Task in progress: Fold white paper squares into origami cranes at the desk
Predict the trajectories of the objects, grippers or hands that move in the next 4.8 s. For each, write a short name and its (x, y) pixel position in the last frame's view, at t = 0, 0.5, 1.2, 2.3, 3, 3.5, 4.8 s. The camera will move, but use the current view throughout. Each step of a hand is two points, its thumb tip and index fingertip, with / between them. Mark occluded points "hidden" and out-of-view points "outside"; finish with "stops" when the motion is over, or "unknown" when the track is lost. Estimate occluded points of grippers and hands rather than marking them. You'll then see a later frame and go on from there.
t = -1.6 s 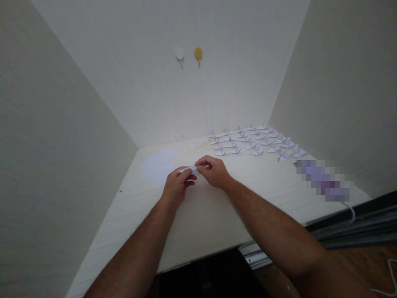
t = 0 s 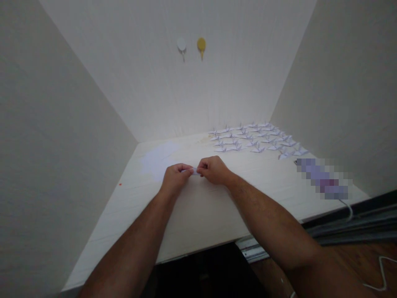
white folded origami paper: (194, 171) (191, 162) (194, 161) (194, 170) (194, 170) (193, 165) (192, 166)
left hand: (195, 170)/(193, 170) (187, 162)/(186, 161) (194, 167)/(196, 163) (196, 169)/(194, 171) (194, 167)/(193, 169) stops
right hand: (198, 170)/(199, 173) (198, 162)/(197, 161) (199, 162)/(197, 162) (197, 167)/(195, 169) (200, 168)/(195, 170) (197, 166)/(196, 165) (197, 166)/(197, 166)

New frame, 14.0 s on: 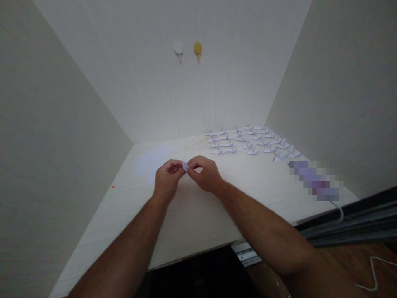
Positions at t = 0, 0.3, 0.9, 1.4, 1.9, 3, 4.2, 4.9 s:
white folded origami paper: (185, 166) (185, 166) (186, 164) (190, 160) (197, 163) (191, 155) (190, 165) (189, 167)
left hand: (188, 169)/(183, 165) (188, 169)/(183, 165) (190, 168)/(182, 164) (193, 165)/(185, 163) (198, 166)/(190, 162) (192, 158)/(188, 155) (192, 168)/(190, 170) (190, 167)/(188, 167)
right hand: (189, 169)/(189, 171) (189, 169)/(189, 171) (188, 168)/(190, 170) (192, 164)/(194, 164) (198, 165)/(202, 162) (191, 158)/(195, 156) (193, 167)/(195, 167) (191, 167)/(194, 165)

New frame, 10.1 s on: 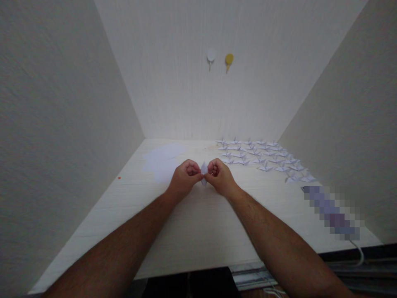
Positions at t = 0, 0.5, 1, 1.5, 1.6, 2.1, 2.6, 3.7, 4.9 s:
right hand: (205, 176)/(209, 170) (201, 174)/(203, 172) (201, 175)/(206, 178) (206, 173)/(205, 175) stops

